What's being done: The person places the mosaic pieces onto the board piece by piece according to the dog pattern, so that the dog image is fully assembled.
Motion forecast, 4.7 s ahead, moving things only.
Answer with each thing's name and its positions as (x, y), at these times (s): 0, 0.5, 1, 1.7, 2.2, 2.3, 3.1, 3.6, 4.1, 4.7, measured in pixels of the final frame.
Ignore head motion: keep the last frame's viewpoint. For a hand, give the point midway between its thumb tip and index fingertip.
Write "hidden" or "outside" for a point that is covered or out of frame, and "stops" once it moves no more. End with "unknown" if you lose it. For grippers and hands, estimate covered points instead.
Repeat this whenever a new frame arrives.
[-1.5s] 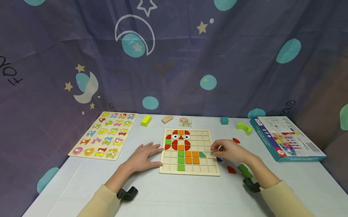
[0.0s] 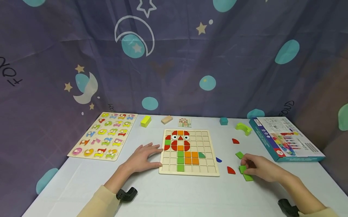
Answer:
green square tile: (243, 169) (232, 163) (210, 161) (203, 161) stops
green square tile: (248, 177) (248, 177) (248, 177) (248, 177) (248, 177) (248, 177) (248, 177) (248, 177) (247, 177) (229, 169)
right hand: (248, 170) (238, 163) (215, 159) (208, 160) (209, 159) (211, 158) (240, 166) (250, 176) (250, 178) (232, 168)

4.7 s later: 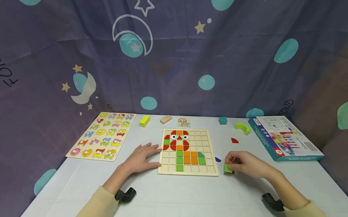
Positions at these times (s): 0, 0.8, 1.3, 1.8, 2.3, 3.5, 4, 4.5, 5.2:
green square tile: (228, 169) (205, 166) (204, 169) stops
right hand: (231, 168) (208, 164) (207, 168) (211, 164) (222, 152) (231, 152) (240, 152) (242, 145) (237, 141)

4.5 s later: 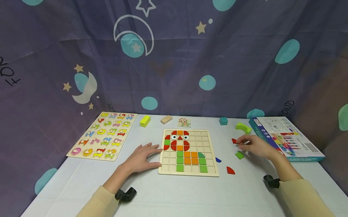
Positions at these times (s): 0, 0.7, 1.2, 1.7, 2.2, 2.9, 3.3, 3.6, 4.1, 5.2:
red quarter-circle tile: (234, 141) (234, 140) (231, 143) (210, 141) (198, 138) (192, 138) stops
right hand: (242, 146) (238, 142) (234, 142) (214, 140) (202, 137) (197, 137) (197, 136) (201, 136) (212, 143) (241, 156)

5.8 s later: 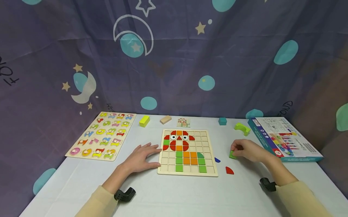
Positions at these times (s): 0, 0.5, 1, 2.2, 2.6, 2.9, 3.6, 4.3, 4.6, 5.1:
green square tile: (233, 155) (203, 144) (193, 142) stops
red quarter-circle tile: (229, 171) (229, 171) hidden (228, 171) (228, 170) (216, 158) (194, 148) stops
right hand: (236, 154) (207, 142) (196, 140) (229, 171) (230, 171) (219, 157) (199, 146) (199, 148) (199, 148) (204, 146)

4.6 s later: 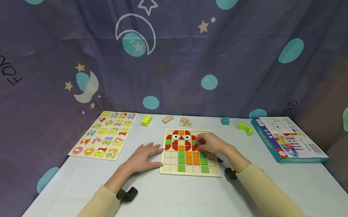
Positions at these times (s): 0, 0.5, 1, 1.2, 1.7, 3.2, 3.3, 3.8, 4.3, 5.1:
red quarter-circle tile: (195, 148) (195, 148) (195, 147) (194, 148) (195, 147) (198, 145) (198, 145) (197, 139) (196, 139) (200, 140)
right hand: (202, 147) (207, 146) (199, 148) (198, 149) (199, 148) (202, 146) (203, 146) (201, 142) (201, 140) (203, 142)

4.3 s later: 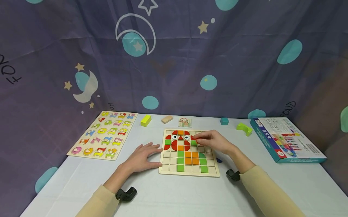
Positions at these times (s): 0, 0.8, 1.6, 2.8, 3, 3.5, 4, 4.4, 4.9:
red quarter-circle tile: (195, 139) (199, 140) (195, 147) stops
right hand: (200, 140) (202, 143) (199, 145) (199, 149) (200, 147) (211, 146) (202, 148) stops

